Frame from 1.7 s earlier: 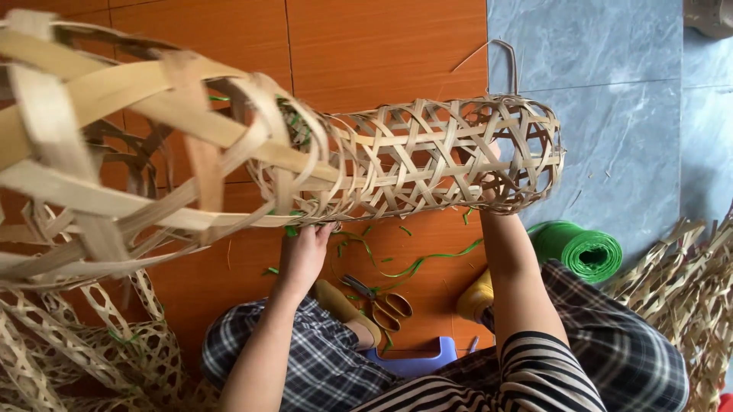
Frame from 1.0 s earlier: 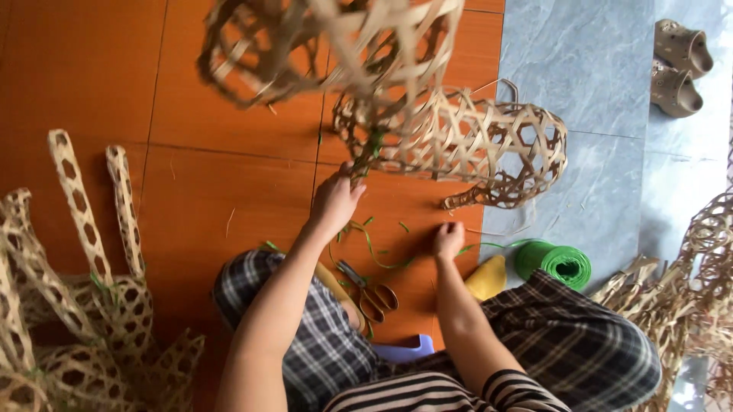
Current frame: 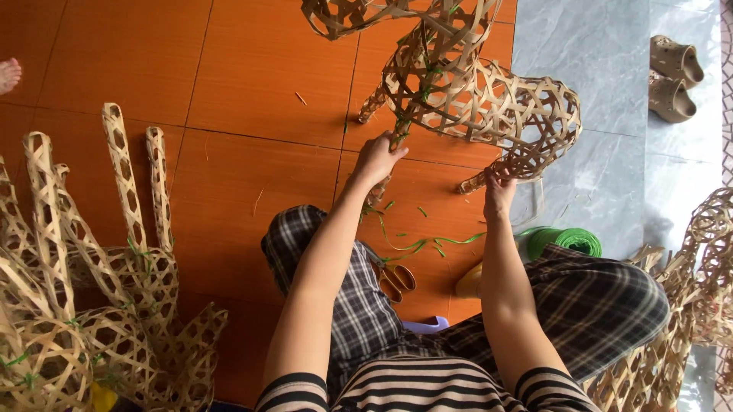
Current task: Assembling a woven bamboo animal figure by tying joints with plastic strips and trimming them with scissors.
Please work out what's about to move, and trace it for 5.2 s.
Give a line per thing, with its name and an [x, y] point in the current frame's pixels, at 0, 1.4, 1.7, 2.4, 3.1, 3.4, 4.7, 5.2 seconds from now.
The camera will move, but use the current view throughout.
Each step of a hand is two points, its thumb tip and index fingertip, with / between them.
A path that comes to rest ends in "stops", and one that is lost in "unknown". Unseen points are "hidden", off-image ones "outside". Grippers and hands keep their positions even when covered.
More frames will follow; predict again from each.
woven bamboo animal figure: [460, 92] [463, 112] [463, 112] [463, 112] [463, 112] [463, 112] [471, 105] [465, 104]
long green plastic strip: [424, 241] [459, 179] [444, 159] [416, 174] [456, 250] [440, 197] [450, 126] [464, 247]
left hand: [407, 148]/[397, 146] [411, 175]/[413, 178] [403, 142]/[404, 152] [271, 126]/[289, 137] [449, 222]/[445, 225] [423, 208]/[425, 210] [432, 143]/[440, 125] [427, 136]/[439, 118]
right hand: [486, 167]/[501, 160] [493, 200]/[494, 196] unknown

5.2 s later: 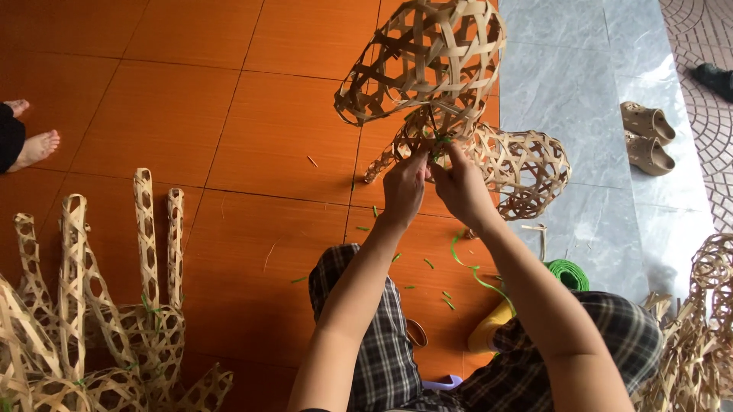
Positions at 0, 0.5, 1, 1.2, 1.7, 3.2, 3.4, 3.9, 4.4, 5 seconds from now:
woven bamboo animal figure: [455, 124] [446, 130] [440, 132] [436, 132] [447, 127] [445, 120] [446, 123] [444, 126] [455, 131] [460, 124]
long green plastic strip: [464, 261] [482, 267] [480, 250] [487, 254] [439, 249] [436, 243] [433, 241] [440, 253] [449, 252] [472, 249]
left hand: [423, 155]/[433, 140] [416, 160]/[417, 161] [422, 183]/[420, 190] [427, 176]/[428, 179] [430, 178]/[427, 178] [424, 164]/[423, 164] [413, 159]/[411, 164] [432, 179]/[428, 183] [429, 184]/[430, 179] [429, 165]/[430, 165]
right hand: [433, 164]/[434, 149] [445, 168]/[442, 154] [436, 164]/[436, 160] [436, 171]/[435, 169] [445, 173]/[431, 168] [443, 163]/[440, 157] [444, 165]/[448, 164] [457, 158]/[455, 160] [447, 175]/[433, 165] [438, 177]/[432, 172]

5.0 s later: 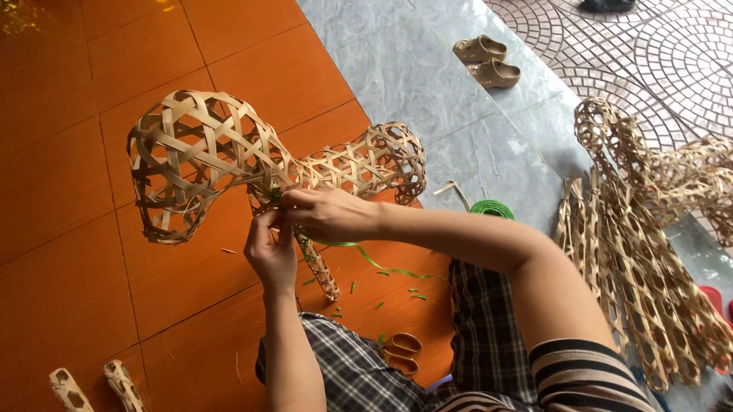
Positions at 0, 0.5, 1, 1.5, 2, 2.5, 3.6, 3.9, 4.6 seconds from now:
woven bamboo animal figure: [281, 172] [264, 191] [263, 174] [265, 169] [255, 173] [259, 172] [261, 170] [258, 171] [273, 168]
long green plastic strip: [369, 257] [268, 210] [345, 249] [349, 226] [268, 192] [271, 195] [322, 234] [357, 242] [385, 248]
left hand: [289, 214]/[288, 215] [278, 227]/[280, 224] [288, 213]/[280, 205] [291, 201]/[284, 197] [281, 209]/[273, 204] [280, 208]/[245, 198] [277, 207]/[269, 206] [276, 209]/[275, 207] [279, 216]/[278, 213]
right hand: [299, 222]/[291, 220] [287, 225]/[272, 217] [285, 203]/[279, 203] [298, 193]/[297, 195] [281, 198]/[262, 200] [282, 196]/[277, 198] [279, 204]/[273, 205] [279, 191]/[271, 193] [304, 202]/[314, 206]

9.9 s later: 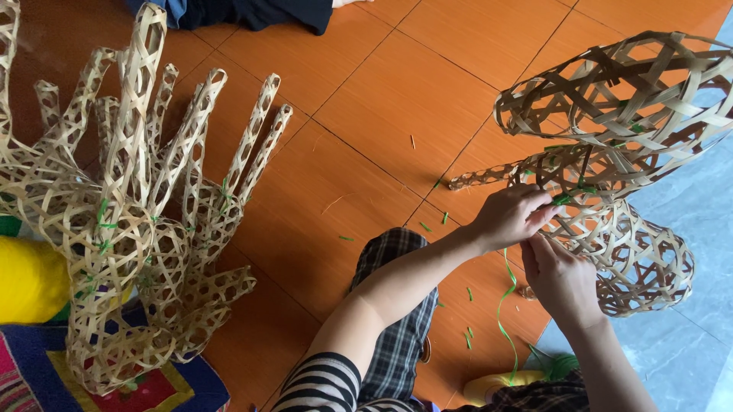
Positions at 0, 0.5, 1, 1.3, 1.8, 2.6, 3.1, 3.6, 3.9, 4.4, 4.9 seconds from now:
long green plastic strip: [503, 298] [506, 295] [507, 289] [498, 300] [479, 290] [465, 290] [470, 294] [465, 300] [470, 297] [481, 263] [479, 269]
gold-handled scissors: [426, 349] [426, 349] [426, 349] [426, 349] [424, 358] [426, 350] [440, 334] [601, 332] [576, 278] [565, 253] [565, 246]
left hand: [555, 209]/[548, 209] [555, 208]/[546, 208] [557, 211]/[556, 206] [559, 213]/[560, 209] [550, 212]/[551, 211] [548, 208]/[547, 210] [556, 213]/[554, 214] [556, 211]/[553, 212] [544, 209]/[544, 208] stops
right hand: [532, 242]/[533, 244] [533, 242]/[533, 247] [446, 319]/[455, 314] [441, 354]/[442, 356] [420, 368]/[428, 371] [432, 363]/[430, 342] [450, 338]/[455, 334] [614, 321]/[592, 315] [592, 295]/[566, 279] [569, 279]/[551, 265] [567, 266]/[548, 245]

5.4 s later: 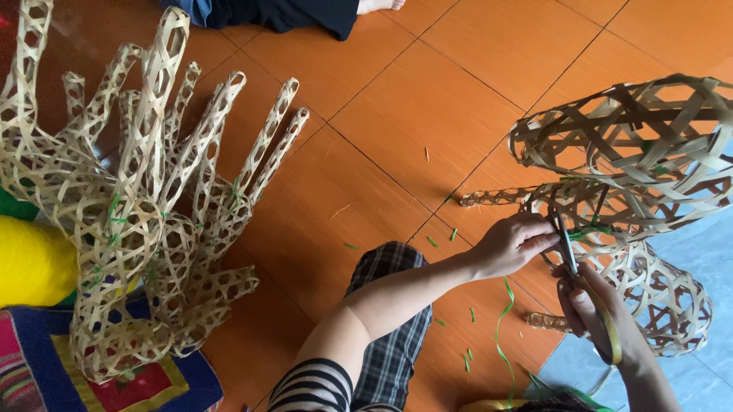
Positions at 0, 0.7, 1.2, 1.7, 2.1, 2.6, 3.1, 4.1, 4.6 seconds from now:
long green plastic strip: [499, 320] [479, 340] stops
gold-handled scissors: [581, 286] [572, 310] [560, 325] [516, 355] [465, 314] [443, 330] [429, 339] stops
left hand: [553, 241]/[556, 240] [502, 301]/[499, 296] [494, 282]/[477, 272] [494, 273]/[485, 265] [497, 234]/[475, 234] [483, 231]/[472, 226] [488, 239]/[475, 232] [486, 248]/[472, 242] [487, 249]/[473, 244]
right hand: [573, 287]/[555, 276] [558, 320]/[558, 296] [548, 344]/[550, 332] [516, 362]/[509, 338] [459, 327]/[469, 312] [446, 342]/[452, 332] [431, 334]/[439, 335] stops

